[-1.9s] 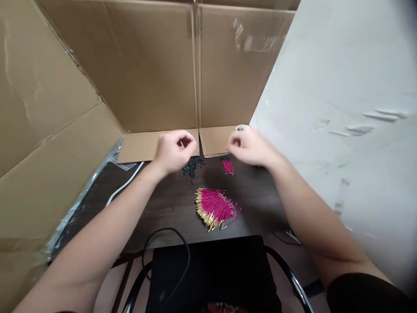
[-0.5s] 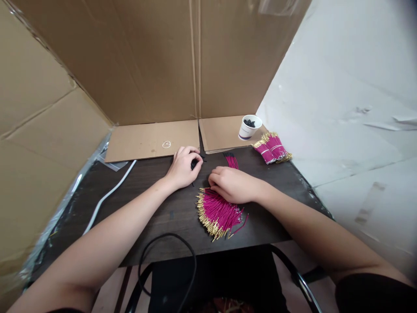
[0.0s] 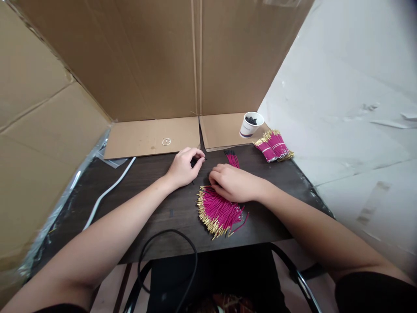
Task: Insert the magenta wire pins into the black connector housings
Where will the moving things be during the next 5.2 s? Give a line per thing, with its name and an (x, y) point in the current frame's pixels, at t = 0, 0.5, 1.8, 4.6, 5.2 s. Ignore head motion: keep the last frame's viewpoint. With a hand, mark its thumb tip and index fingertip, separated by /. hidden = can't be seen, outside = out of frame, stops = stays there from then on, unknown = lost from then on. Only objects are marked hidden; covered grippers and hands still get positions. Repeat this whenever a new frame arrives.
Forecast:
magenta wire with gold pin: hidden hidden (209, 187) hidden (214, 159)

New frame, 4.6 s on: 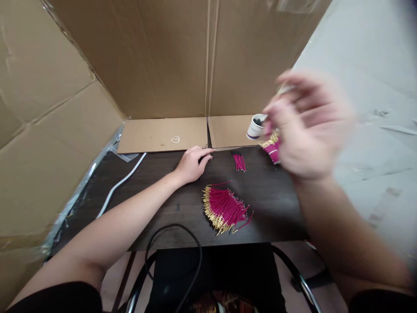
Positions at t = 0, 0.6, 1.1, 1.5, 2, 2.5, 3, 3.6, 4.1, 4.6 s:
small black connector housing: (212, 154) (215, 156) (216, 157) stops
left hand: (210, 156)/(214, 152) (213, 157)/(214, 155) (214, 158)/(216, 157) stops

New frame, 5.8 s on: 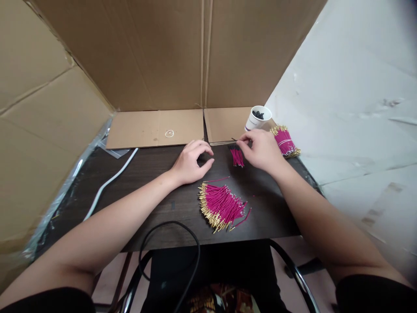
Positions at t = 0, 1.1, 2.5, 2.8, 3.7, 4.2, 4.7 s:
magenta wire with gold pin: (242, 143) (243, 157) hidden hidden hidden hidden hidden
magenta wire with gold pin: (216, 180) (218, 177) (216, 151) (222, 148) stops
small black connector housing: (234, 139) (239, 147) hidden hidden hidden hidden hidden
left hand: (212, 159)/(211, 156) (216, 176)/(215, 178) (200, 155)/(199, 156) (204, 148)/(204, 149) (210, 150)/(210, 150) (212, 153)/(213, 151) (212, 153)/(213, 148)
right hand: (238, 142)/(238, 146) (242, 150)/(247, 158) (220, 156)/(214, 153) (225, 148)/(222, 150) (228, 148)/(225, 150) (223, 149)/(222, 152) (222, 149)/(221, 152)

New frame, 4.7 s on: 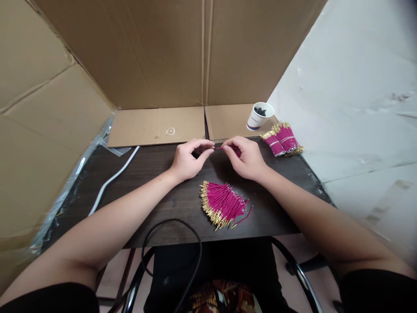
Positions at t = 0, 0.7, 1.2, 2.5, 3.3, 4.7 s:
right hand: (223, 146)/(223, 149) (222, 147)/(222, 150) (223, 146)/(223, 149) (230, 143)/(228, 143) (226, 148)/(224, 149) (224, 148)/(224, 151)

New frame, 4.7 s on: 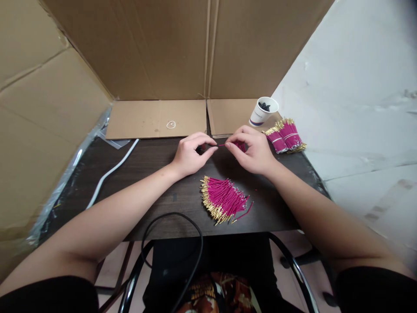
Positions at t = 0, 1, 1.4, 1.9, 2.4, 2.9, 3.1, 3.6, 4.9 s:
magenta wire with gold pin: (223, 144) (253, 143) (248, 153) (246, 152) hidden hidden hidden hidden hidden
magenta wire with gold pin: hidden hidden hidden hidden hidden hidden (214, 179) (212, 168) (224, 144)
small black connector housing: (217, 146) (248, 139) (243, 142) (242, 141) hidden hidden hidden hidden hidden
left hand: (218, 148)/(216, 146) (210, 149)/(212, 143) (209, 148)/(210, 144) (209, 149)/(212, 145) (209, 148)/(209, 151) (209, 144)/(209, 145) (209, 146)/(212, 142) stops
right hand: (226, 143)/(226, 146) (254, 143)/(258, 146) (250, 148)/(253, 153) (246, 145)/(251, 151) (218, 182)/(217, 182) (218, 180)/(220, 181) (219, 181)/(220, 182) (218, 169)/(219, 171) (229, 145)/(224, 145)

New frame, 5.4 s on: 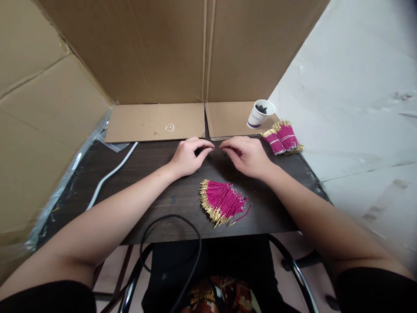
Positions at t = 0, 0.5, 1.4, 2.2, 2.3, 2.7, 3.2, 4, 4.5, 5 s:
magenta wire with gold pin: (222, 148) (221, 148) (221, 147) (221, 147) (221, 148) (243, 133) (250, 147) hidden hidden hidden
small black connector housing: (214, 148) (215, 149) (213, 146) (214, 148) (215, 148) (234, 132) (247, 138) hidden hidden hidden
left hand: (211, 149)/(214, 148) (212, 150)/(216, 150) (213, 153)/(214, 145) (212, 150)/(213, 150) (212, 150)/(213, 149) (209, 152)/(212, 148) (220, 170)/(229, 155) (202, 148)/(205, 143) (211, 153)/(212, 151) (214, 159)/(214, 155)
right hand: (224, 149)/(220, 150) (225, 148)/(220, 150) (225, 148)/(221, 149) (225, 148)/(221, 149) (225, 148)/(221, 149) (246, 133)/(242, 134) (250, 145)/(250, 141) (230, 154)/(229, 154) (226, 155)/(226, 155) (225, 155)/(226, 158)

